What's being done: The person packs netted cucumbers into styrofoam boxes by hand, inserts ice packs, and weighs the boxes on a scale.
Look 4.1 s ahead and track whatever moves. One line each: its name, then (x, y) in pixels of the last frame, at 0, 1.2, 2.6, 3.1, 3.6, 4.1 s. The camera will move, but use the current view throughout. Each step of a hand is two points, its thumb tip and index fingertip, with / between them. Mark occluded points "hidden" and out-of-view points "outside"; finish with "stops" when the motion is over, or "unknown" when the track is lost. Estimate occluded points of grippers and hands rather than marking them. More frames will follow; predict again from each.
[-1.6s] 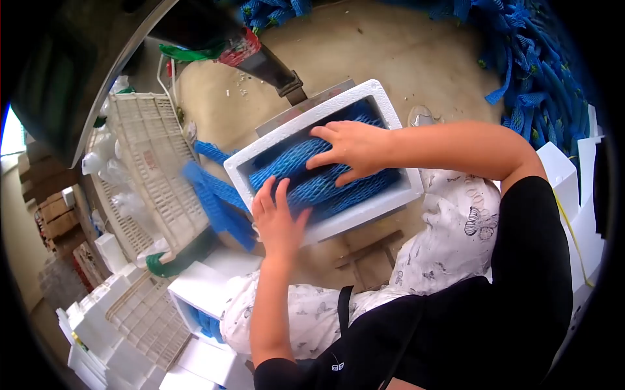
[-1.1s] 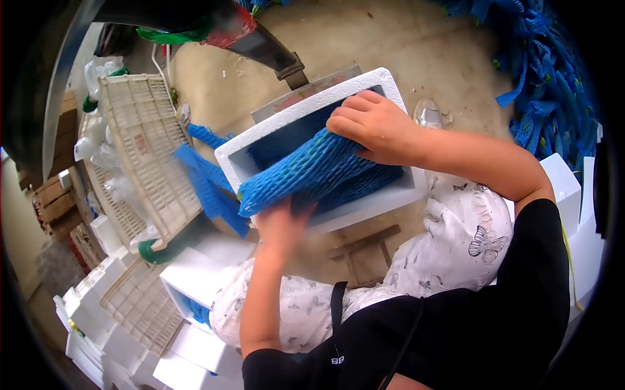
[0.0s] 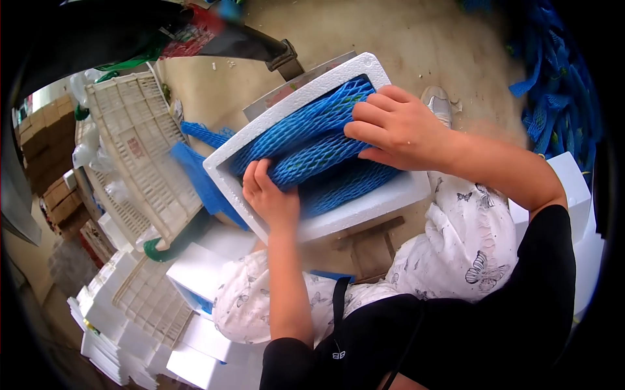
cucumber in blue net: (320, 156) (414, 29) hidden hidden hidden hidden
cucumber in blue net: hidden outside outside (493, 53) (331, 231) (280, 275)
left hand: (288, 180)/(271, 162) (326, 163)/(322, 120) (323, 204)/(331, 179) (327, 199)/(340, 164) (295, 239)/(292, 231) (260, 269)/(250, 268)
right hand: (362, 138)/(345, 133) (411, 54)/(412, 26) (484, 18)/(493, 19) (517, 146)/(507, 90) (356, 226)/(331, 213) (312, 278)/(306, 274)

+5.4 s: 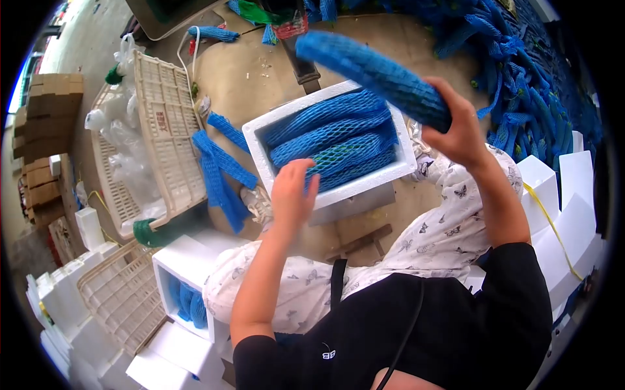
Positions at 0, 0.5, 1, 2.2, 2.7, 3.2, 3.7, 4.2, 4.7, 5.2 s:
cucumber in blue net: (322, 114) (322, 114) (322, 114) (322, 114) (322, 114) (322, 114) (325, 118) (336, 108) (198, 184) (214, 186)
cucumber in blue net: (376, 78) (350, 70) (327, 163) (339, 155) (351, 159) (347, 163) (337, 167) stops
cucumber in blue net: (342, 156) (350, 154) (371, 236) (346, 209) (408, 102) (422, 94) (432, 99) (433, 99) (321, 120) (325, 115)
left hand: (309, 176)/(304, 161) (341, 178)/(335, 152) (338, 254)/(342, 226) (335, 230)/(327, 197) (346, 177)/(347, 146) (348, 175)/(358, 142) (326, 144)/(308, 122) (325, 129)/(309, 111) (170, 191)/(204, 173) (195, 204)/(227, 188)
right hand: (424, 126)/(418, 88) (413, 128)/(398, 84) (362, 166)/(344, 141) (361, 201)/(335, 170) (430, 116)/(428, 77) (450, 114)/(457, 70) (450, 115)/(453, 76) (447, 104)/(438, 86) (322, 129)/(296, 114) (359, 198)/(342, 192)

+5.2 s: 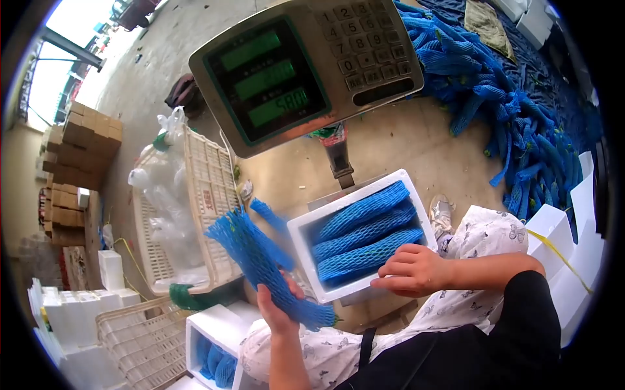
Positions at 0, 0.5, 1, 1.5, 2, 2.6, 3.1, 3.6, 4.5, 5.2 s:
white styrofoam box: (361, 234) (361, 234) (361, 234) (359, 230) (363, 225) (182, 350) (190, 346) stops
white styrofoam box: hidden hidden hidden hidden hidden outside outside outside outside (321, 312)
cucumber in blue net: (269, 271) (274, 267) (321, 256) (463, 181) hidden hidden hidden hidden hidden (448, 188)
left hand: (254, 284)/(280, 274) (260, 276)/(286, 268) (312, 256)/(330, 255) (321, 272)/(313, 263) (302, 280)/(291, 263) outside outside outside unknown
right hand: (387, 282)/(374, 279) (379, 247)/(365, 234) (374, 253)/(361, 223) (470, 202)/(468, 173) (421, 222)/(415, 204) (172, 376)/(171, 359) outside/(221, 389) (330, 366)/(307, 363) outside/(356, 388) (401, 268)/(409, 235)

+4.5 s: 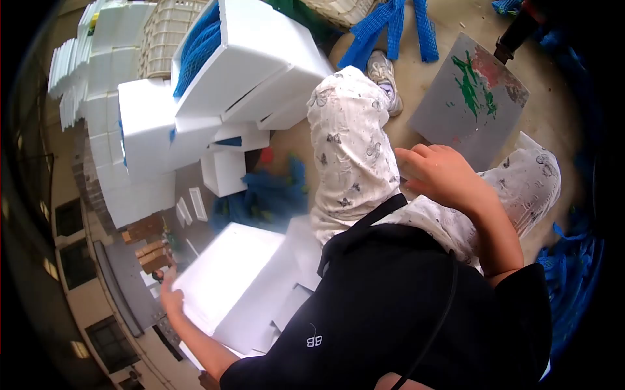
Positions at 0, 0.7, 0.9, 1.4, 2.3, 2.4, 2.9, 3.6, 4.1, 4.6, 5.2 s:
white styrofoam box: (239, 283) (434, 69) (458, 110) (457, 130) (465, 83) (469, 91) stops
clear plastic ice pack: hidden hidden outside outside (474, 99) (458, 107) hidden hidden (464, 120) (466, 111) (469, 99)
cucumber in blue net: hidden hidden hidden hidden hidden hidden (552, 36) (558, 76) (547, 96) (474, 67) (486, 78)
cucumber in blue net: hidden hidden hidden hidden hidden hidden (562, 66) (556, 77) (553, 125) (506, 80) (491, 107)
left hand: (178, 294)/(172, 280) (377, 15)/outside outside outside (443, 92)/(447, 79) (437, 102)/(448, 93) (448, 116)/(452, 105) (448, 115)/(456, 103) (445, 114)/(470, 101) (449, 111)/(459, 100) (463, 74)/(475, 69)
right hand: (416, 183)/(405, 155) (510, 113)/(529, 105) (507, 128)/(522, 122) (508, 141)/(524, 144) (511, 108)/(522, 109) (519, 103)/(527, 105) (534, 35)/(543, 48) (556, 97)/(556, 84) (539, 125)/(544, 114) (493, 91)/(497, 80) (471, 106)/(458, 94)

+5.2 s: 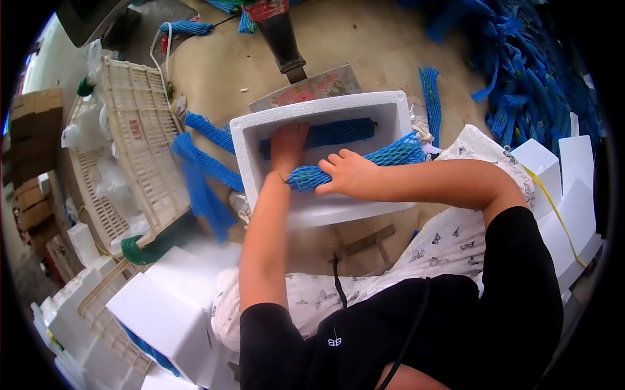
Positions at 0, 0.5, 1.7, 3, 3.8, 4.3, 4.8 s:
cucumber in blue net: (431, 102) (431, 102) (431, 102) (431, 102) (426, 39) (326, 195) (325, 187)
cucumber in blue net: (320, 135) (328, 131) hidden (335, 125) stops
cucumber in blue net: (356, 164) (335, 158) hidden (352, 141) (352, 141) (352, 141) hidden
cucumber in blue net: hidden hidden (443, 24) (343, 188) (356, 186) stops
left hand: (300, 146)/(303, 126) (282, 145)/(286, 123) (317, 172)/(308, 171) (324, 201)/(320, 178) (340, 200)/(326, 185) (327, 195)/(312, 185) (318, 200)/(310, 173)
right hand: (340, 187)/(318, 196) (357, 164)/(335, 149) (433, 32)/(440, 31) (363, 192)/(356, 179) (430, 89)/(437, 43) (320, 195)/(304, 185) (345, 183)/(339, 171)

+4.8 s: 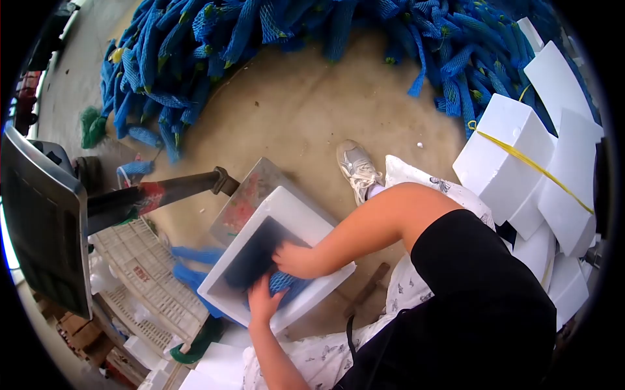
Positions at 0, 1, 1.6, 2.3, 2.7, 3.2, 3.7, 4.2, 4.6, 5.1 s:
cucumber in blue net: (285, 280) (295, 271) hidden hidden hidden hidden hidden hidden hidden hidden
cucumber in blue net: (339, 31) (339, 31) (345, 79) (254, 293) (258, 273) hidden hidden hidden hidden hidden
cucumber in blue net: (273, 21) (273, 21) (273, 21) (273, 21) (273, 21) (270, 15) (324, 113) (223, 308) (248, 278) (262, 255)
left hand: (286, 291)/(271, 273) (308, 287)/(278, 267) (311, 288)/(279, 269) (292, 286)/(277, 277) (276, 282)/(250, 275) (282, 275)/(262, 265) (282, 267)/(268, 260) (284, 274)/(265, 268) (284, 280)/(265, 274) (280, 271)/(254, 258)
right hand: (299, 272)/(290, 264) (339, 74)/(348, 63) (343, 92)/(354, 87) (272, 270)/(251, 286) (280, 272)/(266, 278) (263, 31)/(279, 2) (352, 137)/(348, 115) (256, 278)/(219, 270) (279, 264)/(262, 262) (272, 196)/(262, 191)

